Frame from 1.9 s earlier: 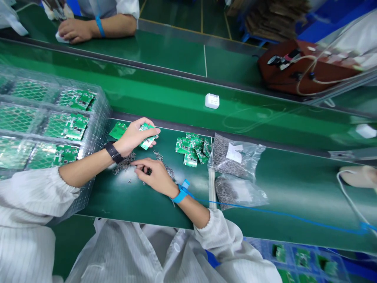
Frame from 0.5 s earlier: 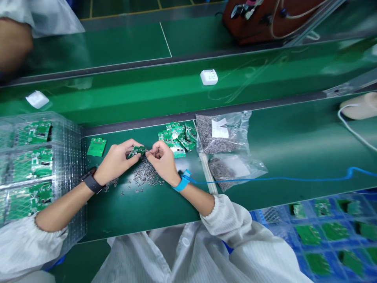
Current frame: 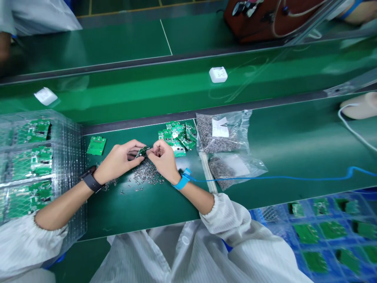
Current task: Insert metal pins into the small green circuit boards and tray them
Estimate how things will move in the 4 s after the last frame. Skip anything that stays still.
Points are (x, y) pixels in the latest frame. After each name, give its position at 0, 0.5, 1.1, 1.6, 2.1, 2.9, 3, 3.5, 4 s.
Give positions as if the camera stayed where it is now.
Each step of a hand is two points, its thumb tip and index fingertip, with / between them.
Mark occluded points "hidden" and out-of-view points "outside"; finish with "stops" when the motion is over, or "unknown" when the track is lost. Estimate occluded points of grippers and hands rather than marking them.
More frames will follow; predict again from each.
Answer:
small green circuit board: (141, 152) (143, 151) (140, 146) (181, 130) (177, 132) hidden hidden hidden hidden
small green circuit board: (96, 145) (96, 145) (96, 145) hidden hidden (121, 141) (120, 141) (107, 148) (106, 162)
left hand: (146, 157)/(147, 148) (146, 159)/(148, 148) (137, 147)/(136, 137) (107, 145)/(104, 131) (103, 139)/(104, 124) (120, 144)/(125, 133) (120, 143)/(125, 133) (105, 149)/(114, 143) (109, 162)/(119, 162)
right hand: (148, 150)/(155, 152) (148, 148)/(155, 153) (146, 147)/(148, 151) (185, 128)/(184, 131) (147, 153)/(146, 157) (124, 167)/(121, 170) (123, 167)/(120, 170) (116, 171)/(114, 175) (117, 167)/(114, 167)

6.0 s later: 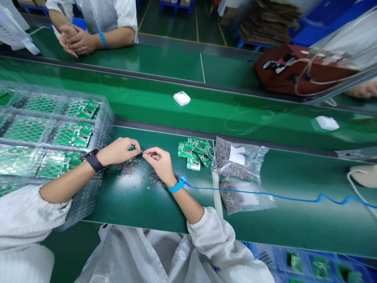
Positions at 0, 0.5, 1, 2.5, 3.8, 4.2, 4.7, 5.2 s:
small green circuit board: (131, 153) (132, 153) (136, 147) (145, 150) (143, 143) (140, 142) (144, 148) (145, 153)
left hand: (141, 151)/(140, 153) (139, 153)/(139, 156) (140, 144)/(145, 141) (151, 155)/(155, 149) (145, 145)/(150, 141) (141, 145)/(147, 140) (151, 154)/(153, 145) (152, 158)/(152, 151)
right hand: (144, 154)/(143, 154) (144, 153)/(146, 152) (146, 152)/(147, 150) (154, 152)/(160, 149) (158, 152)/(154, 156) (156, 154)/(152, 156) (152, 154)/(160, 148) (154, 157)/(162, 151)

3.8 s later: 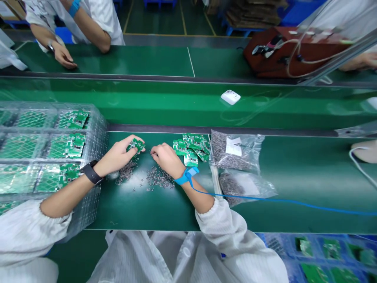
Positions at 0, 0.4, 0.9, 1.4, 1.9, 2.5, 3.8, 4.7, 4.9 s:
small green circuit board: (137, 147) (134, 146) (138, 151) (139, 157) (139, 159) (139, 155) (141, 154) (191, 134) (196, 141)
left hand: (138, 148)/(144, 144) (135, 149)/(141, 143) (145, 157)/(146, 148) (147, 161)/(146, 154) (147, 161)/(145, 160) (146, 157)/(144, 153) (144, 155)/(145, 154) (136, 155)/(137, 147) (136, 155)/(137, 148)
right hand: (154, 154)/(151, 158) (153, 156)/(149, 158) (146, 157)/(155, 149) (148, 160)/(157, 152) (148, 160)/(157, 153) (147, 156)/(149, 153) (147, 155)/(145, 154) (202, 131)/(200, 131) (206, 135)/(203, 134)

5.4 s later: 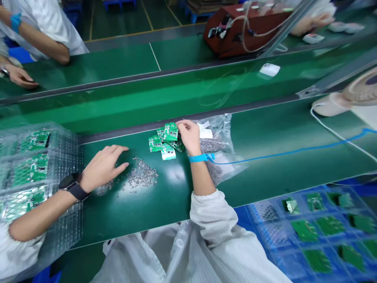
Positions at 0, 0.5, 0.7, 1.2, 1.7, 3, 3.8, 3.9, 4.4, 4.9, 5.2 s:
small green circuit board: (171, 132) (170, 126) (160, 131) (148, 140) hidden hidden hidden hidden hidden hidden hidden
bunch of green circuit boards: (166, 144) (166, 144) (149, 131) (147, 143) (143, 142) (148, 150) (150, 153) (150, 153) (148, 148) stops
left hand: (129, 161)/(129, 149) (155, 148)/(152, 131) (152, 141)/(151, 120) (150, 151)/(149, 128) (149, 152)/(144, 131) (149, 159)/(153, 137) (154, 164)/(155, 143) (154, 163)/(154, 143) (155, 157)/(150, 136) (154, 159)/(153, 138) (153, 159)/(151, 139)
right hand: (180, 124)/(177, 125) (178, 118)/(176, 119) (165, 122)/(164, 124) (149, 131)/(149, 133) (173, 151)/(177, 127) (156, 152)/(152, 131) (158, 154)/(151, 132) (158, 151)/(152, 131) (176, 149)/(177, 141) (156, 145)/(158, 146) (156, 147)/(157, 147)

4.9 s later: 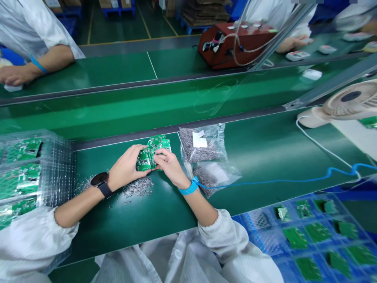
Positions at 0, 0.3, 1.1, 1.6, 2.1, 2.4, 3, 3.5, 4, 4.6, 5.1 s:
bunch of green circuit boards: (145, 159) (145, 159) (143, 157) (144, 157) (149, 162) (148, 161) (142, 151) (143, 153) (145, 156) (143, 153) (132, 143)
left hand: (150, 168)/(149, 147) (149, 168)/(147, 148) (148, 166)/(146, 145) (148, 166)/(145, 146) (150, 171)/(150, 151) (150, 172)/(149, 150) (147, 161)/(141, 141) (147, 163)/(142, 141) (147, 166)/(145, 144) (148, 167)/(142, 138) (141, 150)/(131, 133)
right hand: (152, 155)/(154, 155) (152, 156)/(153, 156) (159, 154)/(159, 153) (159, 159)/(163, 157) (157, 152)/(158, 151) (154, 156)/(155, 152) (165, 148)/(169, 141) (165, 149)/(168, 138) (154, 156)/(154, 152) (155, 156)/(153, 152) (151, 151)/(154, 136)

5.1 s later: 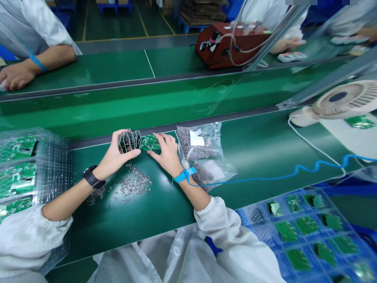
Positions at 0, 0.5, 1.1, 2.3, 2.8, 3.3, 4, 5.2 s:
bunch of green circuit boards: (130, 141) (140, 150) (139, 150) (142, 154) (139, 151) outside outside outside
left hand: (139, 149)/(129, 132) (142, 161)/(137, 137) (144, 164)/(139, 135) (145, 166)/(141, 141) (144, 166)/(137, 139) outside outside outside
right hand: (149, 150)/(152, 135) (148, 159)/(150, 135) (149, 156)/(148, 139) (151, 156)/(151, 137) (153, 155)/(155, 134) (149, 157)/(149, 141) (164, 164)/(168, 153) (163, 166)/(169, 156)

